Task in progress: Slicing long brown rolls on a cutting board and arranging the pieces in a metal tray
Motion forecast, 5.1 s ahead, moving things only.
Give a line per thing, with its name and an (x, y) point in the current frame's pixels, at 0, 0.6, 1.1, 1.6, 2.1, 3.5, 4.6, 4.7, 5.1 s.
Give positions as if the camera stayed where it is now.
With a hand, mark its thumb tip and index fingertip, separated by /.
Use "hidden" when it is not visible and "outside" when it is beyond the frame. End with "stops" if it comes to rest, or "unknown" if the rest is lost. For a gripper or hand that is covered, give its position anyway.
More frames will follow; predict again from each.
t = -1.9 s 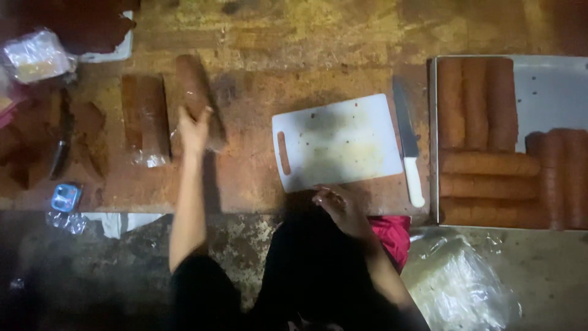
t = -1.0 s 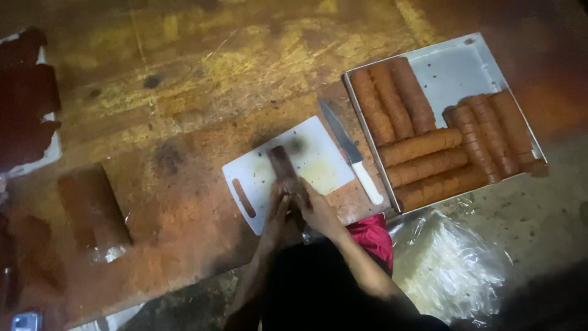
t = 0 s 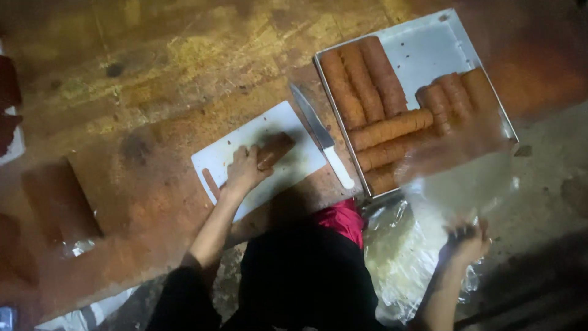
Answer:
long brown roll: (256, 165) (253, 162) (267, 158) stops
white-handled knife: (324, 140) (324, 140) (323, 136) (322, 145) (298, 159) (291, 168) (290, 182) (287, 180) (261, 137)
clear plastic wrapper: (455, 175) (423, 242) hidden hidden hidden hidden hidden hidden hidden
left hand: (273, 172)/(260, 152) (272, 167)/(257, 146) (285, 169)/(269, 145) (296, 152)/(290, 140) (299, 152)/(294, 144) (287, 156)/(284, 148) (281, 163)/(278, 155) (283, 162)/(280, 157) (278, 160)/(274, 154)
right hand: (468, 222)/(480, 217) (415, 264)/(420, 266) (332, 171)/(339, 152) (332, 175)/(332, 162) (314, 193)/(310, 172) (305, 202)/(298, 176) (313, 224)/(306, 197) (307, 218)/(299, 192) (278, 176)/(273, 153)

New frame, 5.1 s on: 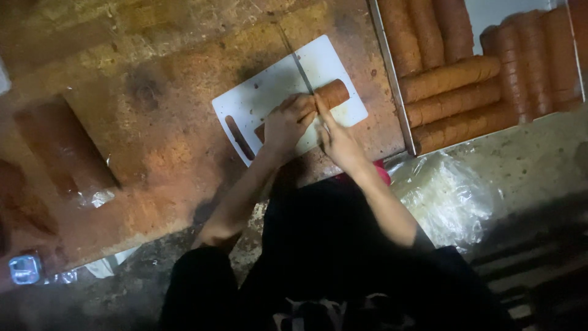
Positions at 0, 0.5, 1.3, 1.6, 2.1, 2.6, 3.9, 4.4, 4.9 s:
white-handled knife: (308, 85) (343, 152) (306, 105) (332, 164) (324, 152) (294, 100) (284, 106) (325, 175) (298, 147)
left hand: (316, 112)/(311, 104) (311, 119)/(303, 100) (312, 115)/(307, 111) (309, 119)/(301, 101) (302, 124)/(295, 109) (301, 123)/(293, 109) (290, 127)/(286, 114) (286, 143)/(275, 123) (284, 136)/(279, 120)
right hand: (321, 132)/(316, 104) (355, 198)/(351, 166) (314, 145)/(310, 114) (343, 200)/(339, 169) (342, 201)/(332, 169) (301, 139)/(296, 113) (293, 149)/(288, 120) (332, 217)/(327, 185) (309, 187)/(302, 159)

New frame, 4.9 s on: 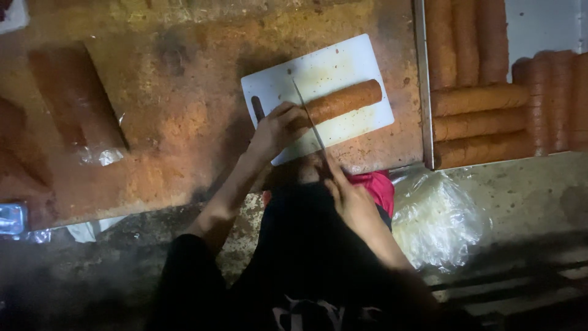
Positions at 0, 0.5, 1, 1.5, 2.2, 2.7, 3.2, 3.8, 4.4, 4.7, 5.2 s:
long brown roll: (332, 106) (334, 105) (332, 106) (332, 105) (334, 108) (340, 104) (538, 27) (533, 49) (548, 51) (547, 46) (573, 41)
white-handled knife: (320, 141) (322, 159) (320, 152) (291, 106) (396, 108) (400, 73) stops
left hand: (309, 127)/(306, 111) (309, 126)/(304, 111) (295, 132)/(296, 116) (292, 126)/(295, 115) (309, 134)/(300, 107) (305, 136)/(304, 106) (480, 67)/(490, 23) (511, 61)/(518, 45) outside (562, 44)/(573, 29) (540, 50)/(562, 15)
right hand: (328, 182)/(325, 153) (329, 194)/(327, 170) (332, 199)/(329, 168) (298, 144)/(292, 116) (392, 155)/(403, 133) (356, 119)/(360, 83) (560, 44)/outside (564, 54)/(580, 25) outside (586, 55)/outside outside

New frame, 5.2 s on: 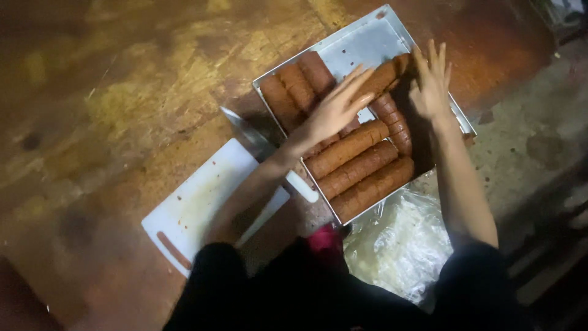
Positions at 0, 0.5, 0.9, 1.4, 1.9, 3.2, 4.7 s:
long brown roll with ragged end: (18, 299) (18, 302) (34, 287) (163, 258) (207, 237) (210, 223) (216, 209)
white-handled knife: (271, 156) (271, 156) (271, 156) (271, 156) (271, 156) (271, 156) (266, 222)
clear plastic wrapper: (19, 302) (20, 306) (38, 290) (164, 253) (232, 241) (406, 241) hidden
left hand: (357, 100)/(357, 70) (37, 271)/outside (57, 275)/outside (172, 257)/(143, 241) (210, 231)/(203, 212) (230, 222)/(209, 199) (249, 193)/(248, 187)
right hand: (412, 87)/(413, 48) (325, 229)/(304, 225) (234, 262)/(224, 257) (182, 262)/(205, 230) (236, 228)/(233, 216) (384, 247)/(384, 245) (291, 254)/(280, 229)

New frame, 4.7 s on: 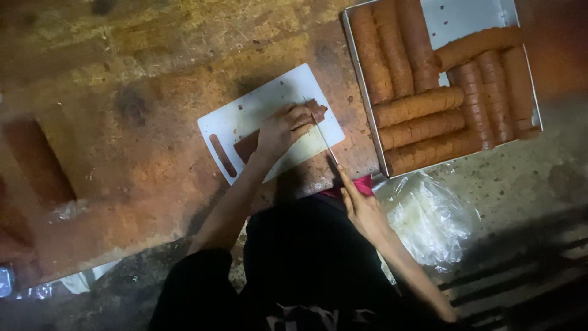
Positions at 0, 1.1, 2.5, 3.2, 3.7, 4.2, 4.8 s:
white-handled knife: (331, 153) (327, 165) (294, 130) (318, 183) (289, 143) (292, 152) (293, 171)
left hand: (314, 124)/(312, 119) (302, 128)/(298, 115) (293, 134)/(291, 121) (288, 139)/(286, 129) (285, 140)/(282, 127) (283, 134)/(280, 125) (279, 144)/(274, 129)
right hand: (342, 191)/(337, 165) (338, 203)/(334, 175) (304, 168)/(300, 142) (329, 225)/(325, 194) (297, 184)/(294, 153) (299, 187)/(298, 160) (305, 215)/(301, 182)

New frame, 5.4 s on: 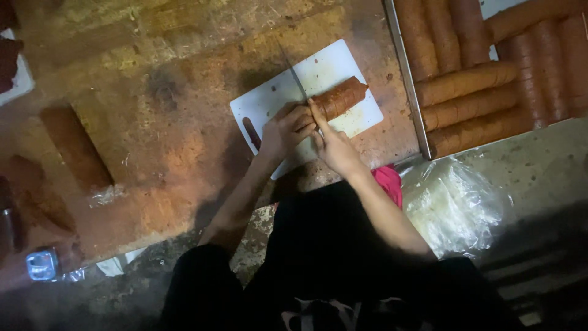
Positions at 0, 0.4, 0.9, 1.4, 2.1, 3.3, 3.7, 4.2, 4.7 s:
white-handled knife: (306, 97) (338, 168) (328, 155) (297, 107) (325, 171) (315, 167) (281, 123) (317, 175) (383, 79)
left hand: (317, 125)/(311, 111) (317, 128)/(313, 114) (306, 136)/(303, 119) (306, 134)/(300, 118) (297, 145)/(293, 123) (289, 145)/(282, 128) (287, 144)/(282, 128) (290, 142)/(282, 125) (300, 144)/(282, 118)
right hand: (316, 138)/(311, 107) (345, 198)/(342, 167) (339, 200)/(335, 168) (305, 145)/(298, 118) (341, 213)/(332, 179) (332, 209)/(324, 175) (296, 166)/(289, 139) (337, 214)/(328, 186) (383, 125)/(393, 108)

